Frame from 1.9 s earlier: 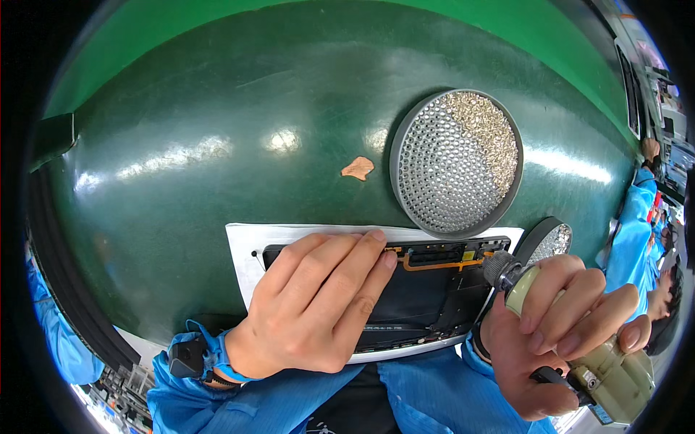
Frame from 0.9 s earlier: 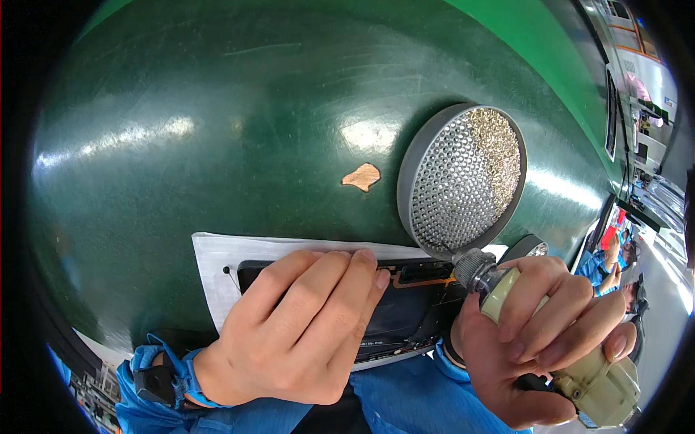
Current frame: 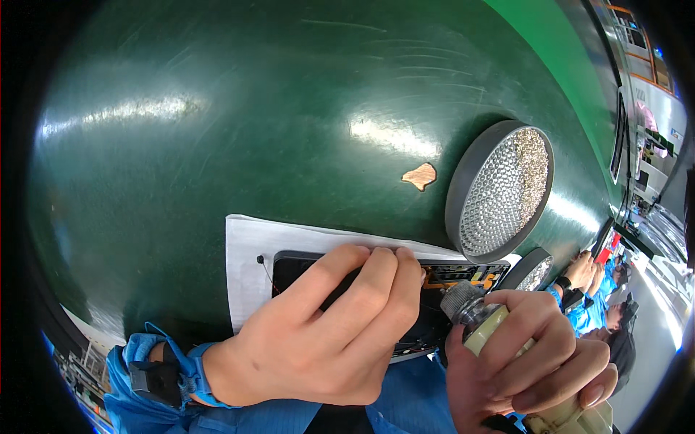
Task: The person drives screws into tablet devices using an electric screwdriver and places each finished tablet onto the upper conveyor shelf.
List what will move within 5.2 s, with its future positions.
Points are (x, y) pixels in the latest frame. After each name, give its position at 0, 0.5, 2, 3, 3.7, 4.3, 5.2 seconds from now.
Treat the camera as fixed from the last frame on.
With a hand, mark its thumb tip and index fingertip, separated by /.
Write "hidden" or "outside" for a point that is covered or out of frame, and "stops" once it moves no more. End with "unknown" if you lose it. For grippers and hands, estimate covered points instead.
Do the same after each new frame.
cream electric screwdriver: (527, 369) (525, 369) (543, 380) (519, 375) (587, 397) (617, 352) (617, 352)
left hand: (384, 300)/(403, 278) (397, 293)/(398, 280) (382, 302)/(400, 277) (396, 295)/(402, 271) (357, 290)/(409, 265) (260, 316)/(232, 279) unknown
right hand: outside/(617, 397) outside/(583, 388) outside/(624, 414) outside/(607, 428) outside/(633, 368) (453, 322)/(475, 310) (614, 304)/(612, 297)

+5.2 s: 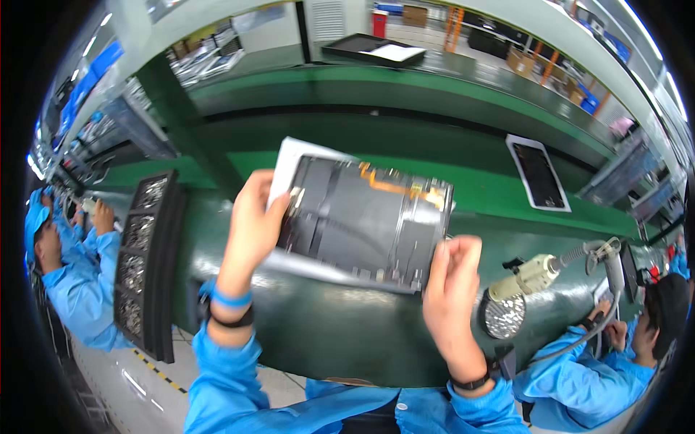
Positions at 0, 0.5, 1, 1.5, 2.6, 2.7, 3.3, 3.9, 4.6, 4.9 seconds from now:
cream electric screwdriver: (526, 279) (526, 279) (526, 279) (526, 279) (526, 279) (526, 279) (526, 279) (526, 279) (541, 321) (538, 326)
open black tablet on white sheet: (364, 220) (328, 153) (310, 156) stops
open black tablet on white sheet: (538, 174) (538, 174) (538, 174) (522, 176) (345, 285) (342, 291) (401, 338) (413, 335) stops
left hand: (286, 194)/(281, 177) (306, 218)/(302, 198) (304, 228)/(305, 216) (314, 225)/(316, 214) (298, 310)/(307, 292) (290, 319)/(301, 301) (348, 343)/(358, 334) (348, 327)/(350, 308) (407, 316)/(417, 293) (404, 312)/(415, 291)
right hand: (442, 247)/(450, 248) (374, 141)/(389, 139) (540, 172)/(554, 177) (542, 187)/(553, 189) (374, 331)/(385, 328) (376, 355)/(388, 354) (459, 349)/(468, 353) (471, 327)/(495, 315) (537, 320)/(571, 317) (531, 341)/(560, 315)

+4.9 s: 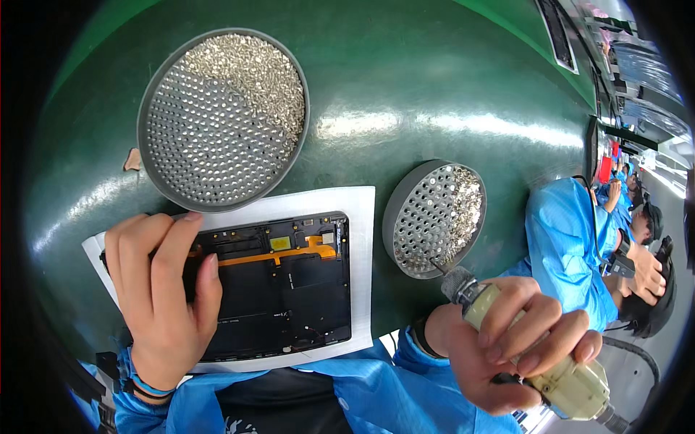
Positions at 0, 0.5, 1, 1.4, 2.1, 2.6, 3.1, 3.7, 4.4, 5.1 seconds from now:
cream electric screwdriver: (530, 345) (534, 330) (541, 321) (547, 338) (523, 316) (516, 320) (536, 311) (371, 241) (543, 386) (482, 378)
left hand: (199, 258)/(191, 215) (191, 261)/(179, 219) (190, 261)/(183, 216) (196, 260)/(189, 216) (210, 271)/(202, 218) (207, 277)/(198, 227) (296, 400)/(301, 414) (435, 387)/(458, 371) (176, 296)/(172, 271) (184, 298)/(176, 261)
right hand: (505, 418)/(584, 346) (513, 411)/(587, 316) (519, 388)/(589, 304) outside/(608, 333) outside/(574, 318) outside/(544, 347) outside/(625, 409) (210, 433)/(487, 390) unknown

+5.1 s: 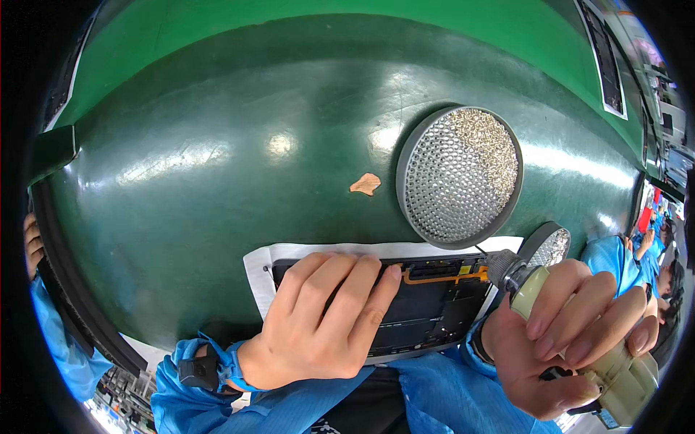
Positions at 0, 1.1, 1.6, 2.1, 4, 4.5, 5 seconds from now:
cream electric screwdriver: (576, 339) (554, 320) (555, 325) (558, 363) (570, 364) (566, 319) (568, 326)
left hand: (368, 298)/(386, 269) (360, 306)/(382, 273) (367, 302)/(379, 276) (365, 310)/(390, 274) (373, 301)/(386, 279) (364, 315)/(391, 277) (364, 312)/(391, 278)
right hand: (559, 421)/(631, 338) (530, 405)/(637, 312) (545, 428)/(636, 326) outside/(605, 404) outside/(628, 400) outside/(623, 315) (552, 428)/(637, 339)

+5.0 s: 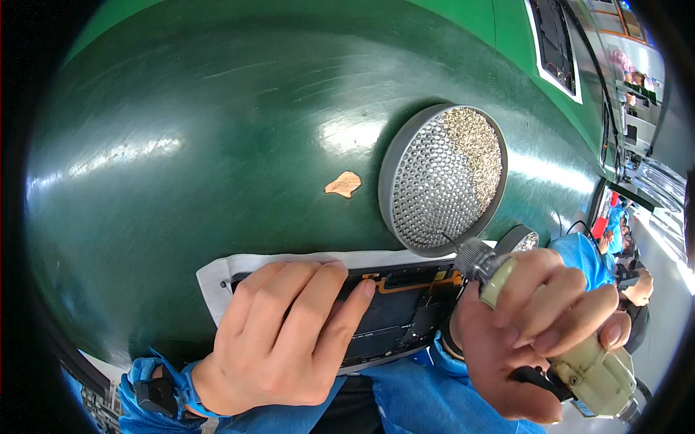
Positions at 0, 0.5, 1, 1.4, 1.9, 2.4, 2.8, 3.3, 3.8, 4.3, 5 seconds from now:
cream electric screwdriver: (548, 328) (480, 389) (474, 382) (463, 394) (552, 395) (623, 335) stops
open black tablet on white sheet: (353, 318) (353, 318) (353, 318) (353, 318) (353, 318) (354, 309) (354, 328) outside hidden hidden hidden
open black tablet on white sheet: (554, 41) (554, 41) (554, 41) (554, 41) (554, 41) (554, 41) (554, 41) (554, 41) (554, 41) (554, 41) outside
left hand: (330, 322)/(360, 285) (343, 313)/(353, 290) (345, 310)/(344, 289) (344, 306)/(339, 291) (306, 327)/(341, 302) (249, 326)/(206, 280) (240, 334)/(226, 306) outside/(107, 369) unknown
right hand: (556, 427)/(624, 337) outside/(555, 417) outside outside outside/(614, 379) (438, 308)/(469, 295) (454, 311)/(456, 311) (505, 387)/(502, 384) (455, 165)/(545, 81) unknown

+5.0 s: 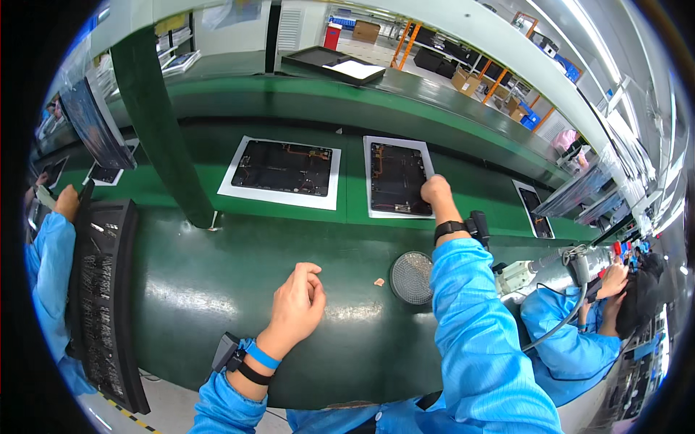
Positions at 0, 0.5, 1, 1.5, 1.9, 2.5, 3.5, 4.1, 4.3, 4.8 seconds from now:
cream electric screwdriver: (515, 277) (515, 277) (515, 277) (515, 277) (515, 277) (509, 270) (521, 320) (514, 315) stops
open black tablet on white sheet: (397, 177) (358, 181) (347, 321) (394, 350) (396, 345) (406, 348) stops
left hand: (317, 289)/(315, 271) (339, 267)/(346, 252) (291, 364)/(296, 338) (338, 357)/(343, 339) (336, 349)/(335, 329) (383, 320)/(393, 300) (373, 319)/(385, 306) stops
right hand: (424, 183)/(432, 184) (385, 182)/(383, 189) (390, 406)/(387, 397) (440, 357)/(447, 358) (444, 341)/(454, 345) (501, 269)/(524, 252) (522, 327)/(541, 305) (516, 322)/(533, 300) stops

